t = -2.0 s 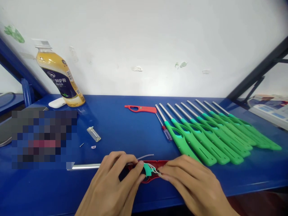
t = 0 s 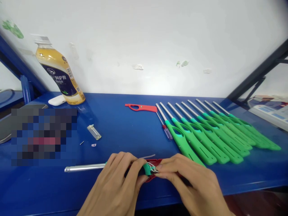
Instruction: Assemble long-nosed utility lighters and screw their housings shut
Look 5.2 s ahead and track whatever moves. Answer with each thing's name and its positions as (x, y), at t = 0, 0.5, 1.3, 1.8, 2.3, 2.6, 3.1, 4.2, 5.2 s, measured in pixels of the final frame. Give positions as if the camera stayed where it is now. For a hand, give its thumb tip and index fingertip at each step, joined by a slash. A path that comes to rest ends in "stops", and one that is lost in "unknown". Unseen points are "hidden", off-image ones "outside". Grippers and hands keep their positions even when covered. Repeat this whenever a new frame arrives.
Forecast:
red lighter body with metal nozzle: (136, 170) (136, 169) (131, 166) (131, 166) (131, 166) (132, 166) (132, 166) (136, 165) (136, 165)
clear fuel tank: (94, 133) (94, 133) (94, 133) (94, 133) (94, 133) (94, 133) (94, 133) (92, 133) (182, 159)
left hand: (137, 171)/(146, 165) (138, 173)/(147, 166) (130, 170)/(130, 156) (115, 171)/(126, 165) (110, 171)/(125, 165) (122, 164)/(128, 167) (119, 163)/(133, 165) (90, 145)/(95, 145) (99, 139)/(101, 141)
right hand: (162, 169)/(157, 175) (163, 168)/(158, 174) (158, 175)/(156, 164) (157, 174)/(156, 163) (160, 174)/(156, 164) (161, 158)/(149, 153) (164, 159)/(147, 163) (94, 134)/(100, 125) (188, 172)/(180, 162)

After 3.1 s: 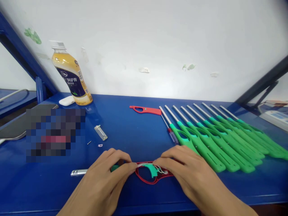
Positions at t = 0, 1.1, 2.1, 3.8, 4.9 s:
clear fuel tank: (101, 133) (99, 134) (192, 164) (167, 182) (165, 183)
small metal lever clip: (100, 146) (100, 146) hidden (154, 178) hidden
left hand: (125, 165)/(139, 167) (97, 145)/(101, 145) (106, 140)/(107, 142) (155, 176)/(153, 186) unknown
right hand: (170, 163)/(153, 166) (101, 134)/(106, 126) (198, 178)/(189, 167) (159, 186)/(157, 176) (169, 183)/(157, 172)

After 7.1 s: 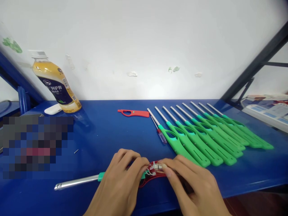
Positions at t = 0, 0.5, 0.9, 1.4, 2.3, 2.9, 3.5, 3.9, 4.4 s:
left hand: (141, 164)/(150, 167) (141, 165)/(150, 166) (140, 165)/(150, 168) (140, 167)/(150, 169) (141, 164)/(148, 169) (140, 167)/(151, 172) (139, 167)/(149, 173) (136, 169)/(148, 166) (140, 178)/(145, 167)
right hand: (168, 167)/(158, 165) (168, 166)/(158, 164) (167, 168)/(157, 165) (166, 171)/(155, 165) (166, 171)/(155, 164) (167, 173)/(155, 165) (170, 174)/(155, 165) (169, 173)/(158, 166) (166, 164)/(159, 161)

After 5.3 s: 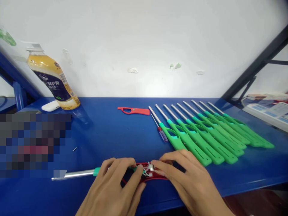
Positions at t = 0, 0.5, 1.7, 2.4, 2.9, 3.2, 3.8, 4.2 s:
red lighter body with metal nozzle: (127, 172) (127, 172) (124, 170) (122, 169) (117, 175) (117, 173) (118, 172) (119, 170)
red housing cover half: (135, 111) (135, 111) (135, 111) (131, 118) (139, 132) (146, 163) (143, 169) (144, 168)
clear fuel tank: (161, 169) (160, 167) (154, 166) stops
left hand: (135, 178)/(143, 170) (137, 176)/(145, 165) (139, 175)/(145, 168) (139, 177)/(142, 160) (113, 168)/(125, 164) (107, 169)/(113, 147) (109, 167)/(123, 163) (110, 166)/(123, 163)
right hand: (165, 167)/(153, 163) (167, 167)/(151, 161) (164, 146)/(153, 137) (138, 127)/(135, 121) (155, 135)/(143, 128) (166, 167)/(151, 159) (159, 169)/(150, 165) (158, 168)/(150, 162)

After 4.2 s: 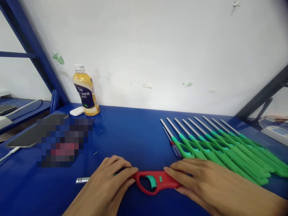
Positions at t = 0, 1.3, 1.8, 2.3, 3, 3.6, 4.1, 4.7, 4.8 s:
red housing cover half: (162, 180) (171, 171) (168, 165) (168, 167) (166, 170) (166, 173) (172, 177) (164, 179) (162, 179)
left hand: (128, 174)/(139, 173) (134, 177)/(146, 175) (135, 177)/(144, 178) (134, 178)/(145, 176) (131, 176)/(138, 169) (129, 174)/(133, 182) (130, 174)/(135, 161) (126, 174)/(139, 171) (124, 173)/(138, 171)
right hand: (176, 182)/(165, 175) (191, 187)/(172, 164) (178, 185)/(164, 159) (177, 187)/(163, 162) (177, 190)/(162, 165) (179, 194)/(162, 168) (191, 190)/(175, 174) (184, 187)/(170, 180) (181, 185)/(168, 179)

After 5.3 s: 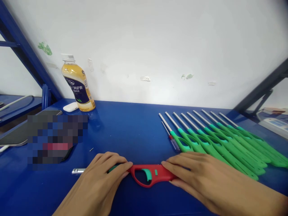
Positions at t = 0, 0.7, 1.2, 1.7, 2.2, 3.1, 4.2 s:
red lighter body with metal nozzle: (133, 171) (135, 171) (135, 171) (134, 172) (135, 169) (136, 178) hidden
red housing cover half: (158, 173) (159, 174) (159, 174) (159, 174) (161, 176) (164, 184) hidden
left hand: (121, 168)/(134, 166) (119, 169)/(136, 169) (117, 168)/(135, 166) (110, 176)/(118, 156) (118, 171)/(129, 161) (106, 179)/(135, 166) (85, 149)/(89, 140)
right hand: (172, 178)/(161, 172) (176, 183)/(161, 169) (179, 186)/(161, 165) (179, 183)/(166, 167) (172, 182)/(161, 164) (172, 194)/(155, 170) unknown

